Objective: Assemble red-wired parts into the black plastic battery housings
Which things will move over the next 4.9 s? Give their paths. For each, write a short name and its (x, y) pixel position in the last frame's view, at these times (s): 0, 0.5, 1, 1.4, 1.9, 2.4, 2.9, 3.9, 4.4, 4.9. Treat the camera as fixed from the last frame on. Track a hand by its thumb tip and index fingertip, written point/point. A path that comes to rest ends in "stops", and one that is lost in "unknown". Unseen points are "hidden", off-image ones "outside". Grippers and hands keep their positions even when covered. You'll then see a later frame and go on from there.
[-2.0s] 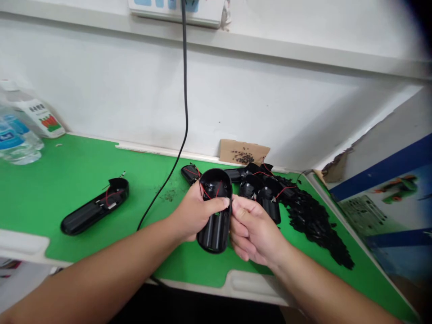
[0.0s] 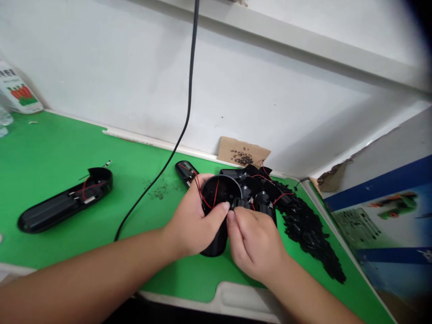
black battery housing with red wires: (218, 213) (218, 223) (217, 223) (217, 217) (210, 203) (213, 199) (212, 202) (213, 208) (211, 208) (209, 205)
left hand: (227, 204)/(220, 183) (231, 212)/(224, 197) (228, 212)/(223, 195) (226, 211)/(220, 193) (223, 191)/(213, 181) (222, 198)/(211, 178) (225, 194)/(213, 179) (226, 201)/(218, 184) (227, 199)/(219, 189) (228, 198)/(218, 189)
right hand: (230, 218)/(234, 237) (232, 223)/(240, 245) (230, 225)/(234, 243) (225, 222)/(230, 235) (224, 208)/(233, 222) (225, 204)/(225, 201) (224, 209)/(224, 200) (231, 208)/(230, 204) (232, 209)/(230, 193) (228, 208)/(230, 202)

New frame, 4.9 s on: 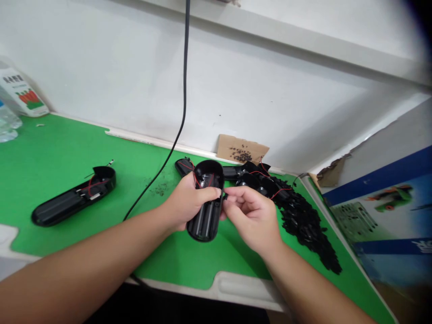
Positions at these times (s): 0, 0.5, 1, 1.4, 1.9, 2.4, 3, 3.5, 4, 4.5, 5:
left hand: (223, 193)/(215, 186) (222, 186)/(214, 189) (220, 186)/(212, 187) (219, 186)/(212, 186) (224, 189)/(212, 187) (229, 189)/(211, 181) (224, 190)/(209, 177) (222, 190)/(211, 176) (218, 187)/(206, 169) (218, 190)/(207, 172) (219, 193)/(207, 177)
right hand: (223, 203)/(225, 197) (222, 197)/(222, 198) (230, 191)/(225, 192) (231, 191)/(225, 192) (230, 195)/(225, 191) (229, 193)/(227, 189) (228, 192)/(226, 187) (225, 194)/(225, 195) (217, 203)/(217, 194) (221, 197)/(220, 211) (221, 204)/(218, 216)

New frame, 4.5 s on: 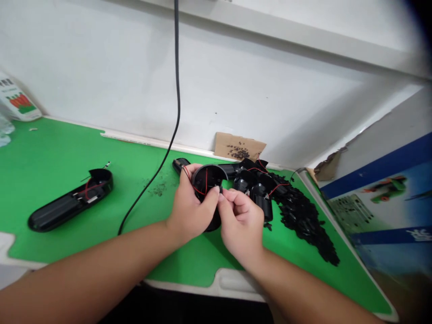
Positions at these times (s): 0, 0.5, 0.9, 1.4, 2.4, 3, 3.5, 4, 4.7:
black battery housing with red wires: (210, 197) (206, 204) (209, 191) (214, 192) (223, 194) (35, 179) (87, 225) (92, 211) hidden
black battery housing with red wires: (182, 167) (182, 167) (182, 167) (182, 167) (182, 167) (182, 167) (186, 174) (186, 179) (206, 198)
left hand: (216, 188)/(204, 170) (217, 191)/(205, 176) (216, 187)/(202, 169) (220, 196)/(205, 170) (217, 196)/(203, 162) (93, 165)/(59, 127) (113, 208)/(113, 185) (109, 201)/(107, 187) (191, 186)/(191, 182)
right hand: (219, 195)/(219, 209) (220, 202)/(217, 214) (218, 194)/(214, 193) (222, 196)/(217, 192) (231, 192)/(224, 183) (217, 191)/(211, 178) (198, 195)/(199, 188) (205, 194)/(204, 190) (257, 206)/(257, 196)

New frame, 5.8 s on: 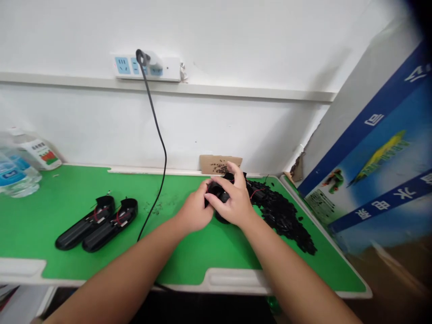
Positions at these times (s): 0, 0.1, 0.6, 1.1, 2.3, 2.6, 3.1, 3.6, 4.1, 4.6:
black battery housing with red wires: (216, 193) (217, 192) (214, 203) (213, 207) (210, 202) (210, 204) (213, 211) (210, 204) stops
left hand: (215, 202)/(218, 180) (214, 202)/(218, 179) (220, 206)/(220, 178) (220, 211)/(221, 178) (214, 199)/(217, 179) (215, 202)/(217, 180) (224, 213)/(221, 185) (218, 198)/(215, 184) (220, 199)/(215, 183) (216, 191)/(213, 184)
right hand: (209, 195)/(211, 180) (211, 192)/(210, 184) (226, 182)/(227, 188) (229, 184)/(227, 188) (234, 187)/(231, 195) (223, 189)/(221, 194) (211, 194)/(211, 182) (220, 186)/(219, 174) (218, 186)/(219, 178) (217, 186)/(215, 179)

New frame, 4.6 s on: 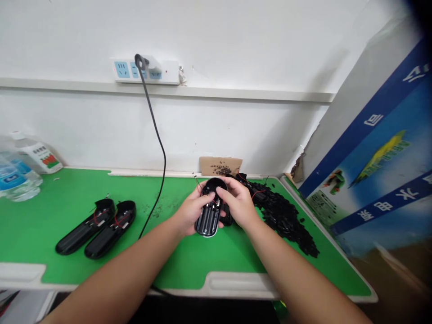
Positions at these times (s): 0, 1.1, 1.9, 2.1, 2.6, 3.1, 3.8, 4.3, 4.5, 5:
black battery housing with red wires: (211, 208) (202, 196) (198, 194) (199, 197) (199, 199) (196, 195) (198, 197) stops
small black plastic piece: hidden hidden hidden hidden hidden (222, 186) (212, 192) stops
left hand: (216, 193)/(213, 186) (209, 203)/(200, 179) (204, 201)/(198, 180) (203, 205)/(202, 183) (203, 207)/(201, 184) (205, 193)/(202, 185) (208, 191)/(205, 186) (207, 186)/(208, 187) (206, 187)/(208, 187) (209, 191)/(204, 185)
right hand: (217, 189)/(215, 181) (229, 180)/(228, 187) (274, 234)/(273, 234) (270, 229)/(268, 224) (273, 229)/(272, 231) (223, 184)/(226, 184) (212, 194)/(210, 190) stops

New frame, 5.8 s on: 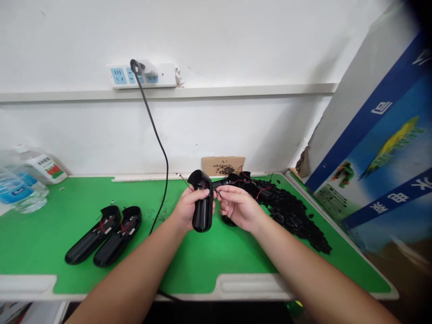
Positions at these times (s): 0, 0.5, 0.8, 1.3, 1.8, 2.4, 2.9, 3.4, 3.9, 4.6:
left hand: (211, 192)/(210, 190) (212, 193)/(210, 191) (214, 193)/(209, 190) (211, 192)/(209, 190) (211, 192)/(214, 192) (209, 191)/(210, 193) (215, 194)/(209, 189) (218, 194)/(209, 189) (218, 197)/(208, 185) (214, 194)/(206, 183)
right hand: (220, 195)/(218, 190) (223, 198)/(221, 189) (222, 194)/(220, 193) (223, 190)/(222, 193) (222, 189)/(220, 184) (225, 198)/(214, 197) (225, 193)/(223, 199) (220, 196)/(219, 199) (220, 197)/(220, 200) (215, 200)/(214, 200)

